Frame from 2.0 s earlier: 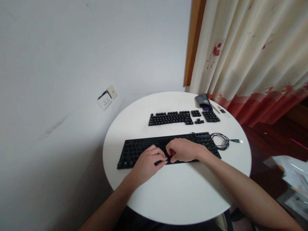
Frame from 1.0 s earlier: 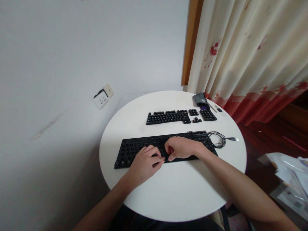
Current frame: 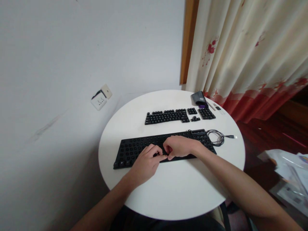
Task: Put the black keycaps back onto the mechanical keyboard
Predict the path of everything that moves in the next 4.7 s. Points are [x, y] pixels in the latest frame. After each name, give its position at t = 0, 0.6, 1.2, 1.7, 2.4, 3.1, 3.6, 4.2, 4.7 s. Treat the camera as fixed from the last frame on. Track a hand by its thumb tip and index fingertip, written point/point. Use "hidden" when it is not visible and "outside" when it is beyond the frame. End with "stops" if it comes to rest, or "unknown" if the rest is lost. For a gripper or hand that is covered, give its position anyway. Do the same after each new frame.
black keycap: hidden hidden hidden [183, 119] [184, 122] [175, 144] [174, 153] [175, 154] [175, 156]
left hand: [158, 158]/[169, 158] [158, 156]/[166, 159] [158, 144]/[166, 144] [182, 121]/[183, 119] [184, 124]/[184, 124] [175, 145]/[176, 144] [175, 155]/[175, 154] [174, 157]/[176, 156] [174, 158]/[174, 157]
right hand: [170, 160]/[169, 155] [173, 143]/[173, 142] [192, 119]/[191, 119] [191, 121]/[188, 119] [190, 123]/[188, 123] stops

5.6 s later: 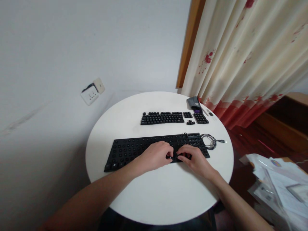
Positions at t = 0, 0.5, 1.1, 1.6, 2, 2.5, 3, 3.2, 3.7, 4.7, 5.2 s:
left hand: [171, 160]/[171, 159] [171, 159]/[172, 159] [171, 160]/[171, 159] [172, 160]/[171, 159] [172, 160]/[171, 159] [171, 160]/[170, 160] [172, 156]/[170, 157] [173, 156]/[170, 156] [171, 155]/[169, 155] [173, 153]/[172, 154] [172, 141]/[173, 143]
right hand: [178, 157]/[176, 156] [179, 159]/[175, 159] [179, 160]/[173, 160] [184, 163]/[173, 158] [184, 163]/[173, 158] [185, 163]/[173, 158] [185, 162]/[173, 157] [185, 162]/[173, 157] [184, 162]/[174, 158] [184, 162]/[175, 158] [194, 149]/[188, 145]

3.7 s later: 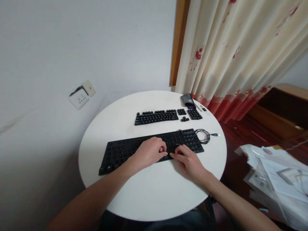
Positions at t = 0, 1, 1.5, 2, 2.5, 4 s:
black arrow keycap: [182, 120] [182, 120] [182, 120] [182, 120] [183, 119] [178, 154]
black arrow keycap: [185, 120] [185, 120] [185, 120] [185, 120] [186, 119] [182, 153]
left hand: [166, 153]/[164, 153] [167, 151]/[166, 152] [166, 139]/[167, 141] [179, 121]/[179, 120] [184, 120]/[182, 120] [180, 155]/[179, 154]
right hand: [179, 158]/[169, 156] [179, 158]/[170, 155] [187, 145]/[181, 141] [191, 118]/[189, 117] [186, 121]/[184, 120] [184, 154]/[180, 153]

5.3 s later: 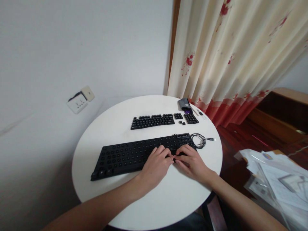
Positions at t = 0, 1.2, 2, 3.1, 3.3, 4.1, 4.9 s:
black arrow keycap: [180, 122] [181, 121] [179, 126] [175, 152] stops
black arrow keycap: [184, 124] [184, 123] [187, 126] [180, 155] stops
left hand: [173, 162]/[172, 162] [181, 121]/[181, 119] [180, 127]/[180, 126] [176, 153]/[177, 153] [176, 153]/[177, 153] [177, 153]/[177, 155] [176, 152]/[177, 152]
right hand: [178, 161]/[173, 160] [186, 123]/[185, 121] [187, 126]/[186, 126] [182, 157]/[180, 157] [182, 157]/[179, 157] [183, 157]/[178, 158] [185, 159]/[179, 157]

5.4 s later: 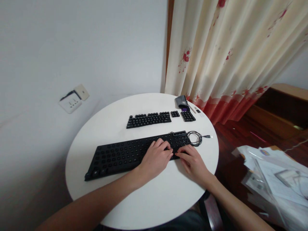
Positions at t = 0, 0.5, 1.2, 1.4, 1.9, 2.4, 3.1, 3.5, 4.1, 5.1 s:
wide black keycap: hidden hidden hidden hidden [188, 119] [188, 119] [187, 122] [185, 130] [183, 151] [183, 153]
black numpad keycap: hidden hidden hidden hidden [191, 119] [191, 119] [192, 123] [194, 127] [190, 149] [188, 152]
left hand: [173, 154]/[174, 153] [171, 150]/[173, 152] [172, 152]/[173, 155] [173, 152]/[172, 155] [173, 151]/[175, 152] [186, 122]/[187, 121] [187, 123]/[186, 123] [185, 131]/[185, 130] [183, 152]/[185, 150] [183, 154]/[182, 156]
right hand: [182, 158]/[174, 156] [183, 157]/[174, 155] [183, 157]/[174, 156] [183, 158]/[174, 156] [188, 153]/[180, 149] [196, 120]/[193, 119] [192, 123]/[191, 124] [194, 128]/[193, 127] [191, 149]/[188, 148] [193, 153]/[187, 152]

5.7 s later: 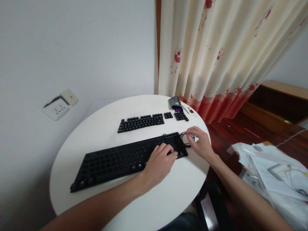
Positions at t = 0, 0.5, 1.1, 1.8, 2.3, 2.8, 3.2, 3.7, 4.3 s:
long black keycap: [187, 119] [186, 118] [186, 145] [184, 152] [183, 152] [184, 152] [183, 152] hidden hidden
left hand: [175, 157]/[177, 156] [168, 149]/[171, 148] [178, 163]/[181, 155] [178, 166]/[180, 158] [177, 162]/[178, 158] [176, 161]/[179, 157] [177, 162]/[179, 159] [127, 132]/[132, 131] [77, 181]/[82, 170]
right hand: [188, 134]/[184, 134] [189, 119]/[188, 119] [188, 146]/[186, 142] [185, 150]/[183, 147] [188, 156]/[182, 148] [191, 159]/[183, 149] [189, 161]/[179, 155] [186, 157]/[182, 149] [169, 168]/[166, 156]

